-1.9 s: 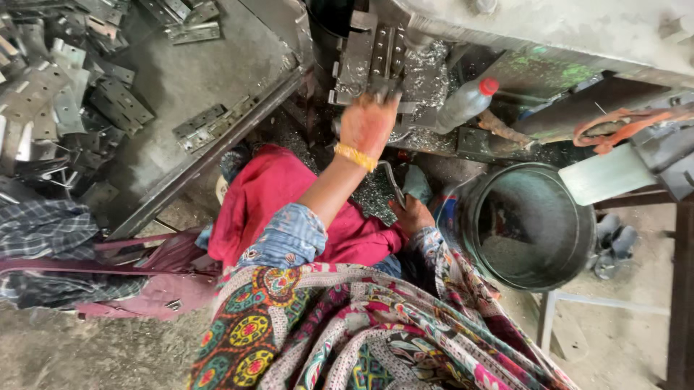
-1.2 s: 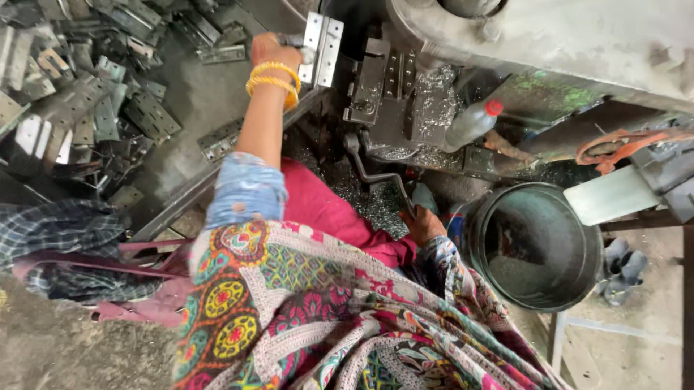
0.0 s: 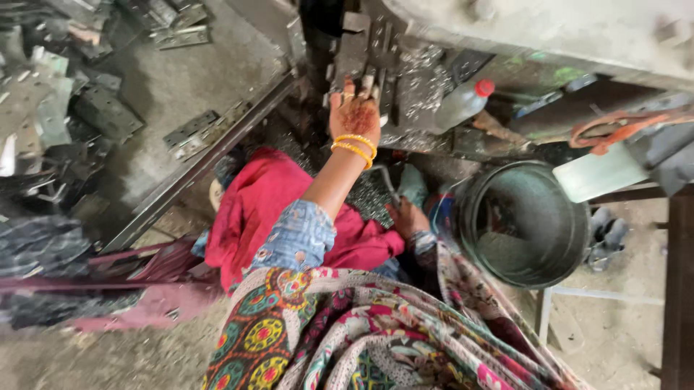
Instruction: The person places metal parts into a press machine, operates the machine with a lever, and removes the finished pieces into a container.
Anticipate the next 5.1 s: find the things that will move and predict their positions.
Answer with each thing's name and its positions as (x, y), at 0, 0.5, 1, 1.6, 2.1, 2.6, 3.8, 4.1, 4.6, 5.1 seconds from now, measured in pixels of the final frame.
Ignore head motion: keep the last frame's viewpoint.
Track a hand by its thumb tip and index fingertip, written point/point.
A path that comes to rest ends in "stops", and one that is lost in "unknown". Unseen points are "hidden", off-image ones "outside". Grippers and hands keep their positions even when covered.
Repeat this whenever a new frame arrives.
bent metal lever handle: (387, 179) (395, 174) (372, 165) (375, 161) (391, 171) (387, 175) (387, 169) (380, 166) (389, 167) (392, 170)
left hand: (370, 106)/(368, 89) (385, 132)/(392, 109) (283, 38)/(289, 15) (341, 70)/(356, 50) (380, 106)/(373, 76) (383, 104)/(373, 77) (335, 65)/(332, 47) (340, 64)/(337, 46) (379, 133)/(365, 100) (382, 95)/(379, 88)
right hand: (387, 204)/(400, 199) (391, 192)/(409, 184) (394, 202)/(411, 186) (394, 199)/(410, 190) (394, 203)/(411, 197) (389, 203)/(402, 202) (391, 200)/(404, 205) (388, 200)/(395, 202) (397, 191)/(415, 176) (395, 199)/(413, 183)

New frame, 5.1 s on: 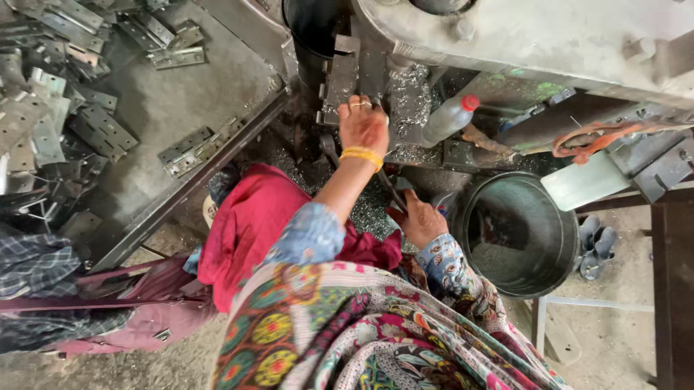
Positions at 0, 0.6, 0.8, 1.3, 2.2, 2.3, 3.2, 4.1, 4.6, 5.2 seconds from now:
bent metal lever handle: (385, 182) (380, 190) (381, 187) (377, 189) (366, 170) (367, 167) (379, 178) (386, 178) (389, 183) (388, 188)
steel hinge: (188, 151) (188, 151) (188, 151) (188, 151) (188, 151) (177, 152) (355, 111) (372, 108) stops
left hand: (375, 110)/(372, 103) (369, 126)/(367, 103) (366, 123)/(365, 98) (360, 114)/(362, 86) (189, 134)/(204, 121) (200, 149)/(173, 123) (367, 124)/(370, 118) (366, 119)/(361, 107) (377, 137)/(373, 127) (365, 129)/(365, 113)
right hand: (388, 210)/(406, 194) (386, 219)/(395, 221) (392, 224)/(403, 224) (383, 221)/(396, 223) (400, 201)/(414, 187) (401, 176)/(413, 165) (385, 199)/(399, 187) (386, 197)/(404, 187) (388, 198)/(407, 191) (395, 218)/(409, 221)

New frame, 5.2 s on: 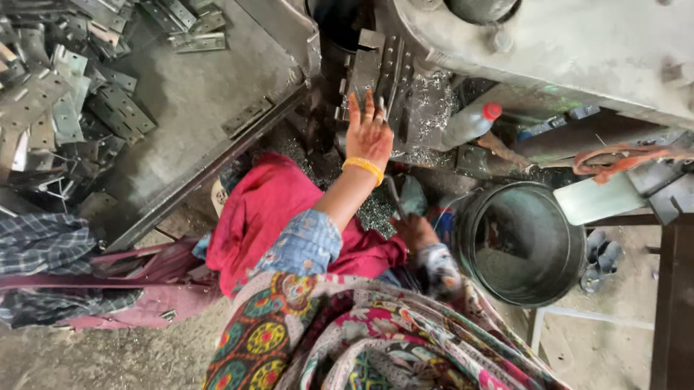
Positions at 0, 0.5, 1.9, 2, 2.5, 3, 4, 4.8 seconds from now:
bent metal lever handle: (390, 186) (393, 181) (390, 186) (393, 181) (385, 185) (386, 178) (389, 172) (384, 163)
steel hinge: (382, 103) (384, 86) hidden hidden hidden hidden hidden hidden
steel hinge: (200, 42) (200, 42) (200, 42) (200, 42) (200, 42) (200, 42) (200, 42) (201, 88)
left hand: (376, 126)/(377, 110) (371, 105)/(376, 80) (379, 123)/(376, 113) (375, 134)/(373, 117) (377, 118)/(376, 100) (366, 89)/(364, 70) (260, 74)/(254, 62) (219, 84)/(218, 53)
right hand: (396, 217)/(409, 220) (392, 223)/(408, 227) (392, 206)/(406, 201) (393, 207)/(408, 204) (388, 211)/(398, 214) (390, 210)/(401, 213) (433, 206)/(440, 196) (423, 192)/(427, 189)

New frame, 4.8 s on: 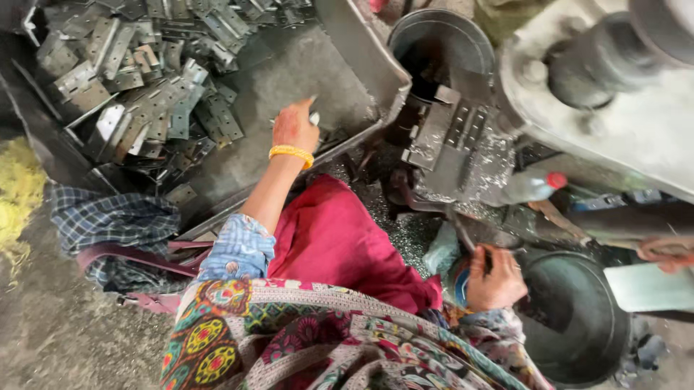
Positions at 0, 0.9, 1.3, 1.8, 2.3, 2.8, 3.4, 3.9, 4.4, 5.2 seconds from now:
bent metal lever handle: (445, 211) (443, 224) (427, 229) (423, 227) (419, 226) (416, 229) (452, 216) (442, 220) (426, 221) (422, 225)
steel hinge: (295, 117) (436, 169) (439, 160) (438, 155) (438, 136) hidden hidden hidden hidden hidden
left hand: (311, 117)/(317, 92) (437, 192)/(433, 167) (442, 178)/(442, 153) (418, 167)/(425, 147) (434, 156)/(436, 137) (435, 142)/(437, 123) (454, 184)/(455, 169) (440, 185)/(444, 162) (441, 169)/(444, 150) (437, 160)/(446, 139)
right hand: (480, 247)/(484, 245) (450, 255)/(464, 246) (427, 267)/(440, 270) (431, 275)/(441, 271) (423, 272)/(436, 271) (416, 266)/(430, 262) (457, 244)/(471, 238) (443, 259)/(461, 250) (430, 266)/(440, 270) (422, 265)/(434, 270)

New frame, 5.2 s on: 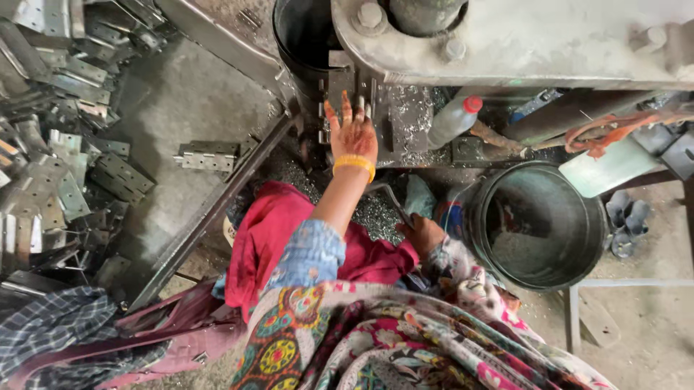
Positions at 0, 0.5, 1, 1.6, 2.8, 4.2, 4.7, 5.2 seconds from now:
bent metal lever handle: (385, 190) (385, 183) (376, 179) (381, 183) (399, 192) (387, 192) stops
steel hinge: (207, 159) (207, 159) (196, 166) (220, 159) (374, 131) (359, 120) (365, 119) (363, 106)
left hand: (363, 127)/(365, 103) (318, 128)/(306, 98) (220, 173)/(188, 145) (245, 173)/(213, 147) (390, 151)/(370, 131) (369, 146)/(362, 123) (366, 145)/(363, 136) (361, 131)/(361, 111)
right hand: (399, 227)/(412, 227) (412, 226)/(424, 209) (411, 195)/(421, 188) (409, 206)/(420, 199) (400, 222)/(422, 206) (394, 219)/(407, 215) (404, 225)/(416, 223) (404, 227)/(415, 226)

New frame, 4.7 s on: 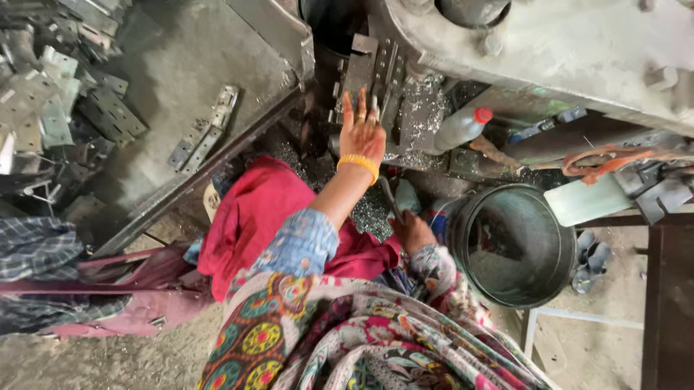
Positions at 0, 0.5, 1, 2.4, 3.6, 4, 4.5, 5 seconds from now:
bent metal lever handle: (385, 186) (382, 186) (377, 190) (381, 192) (380, 184) (381, 179) (369, 171) (387, 188)
steel hinge: (194, 148) (194, 148) (194, 148) (194, 148) (194, 148) (194, 148) (192, 135) (398, 109)
left hand: (372, 133)/(370, 124) (370, 118)/(373, 98) (378, 107)/(375, 81) (376, 131)/(368, 117) (361, 112)/(365, 90) (332, 121)/(337, 97) (202, 134)/(200, 121) (390, 120)/(396, 100)
right hand: (392, 221)/(403, 221) (391, 223)/(401, 224) (383, 224)/(397, 222) (384, 218)/(396, 218) (389, 220)/(401, 220) (399, 220)/(414, 210) (403, 203)/(409, 197) (405, 205)/(412, 198)

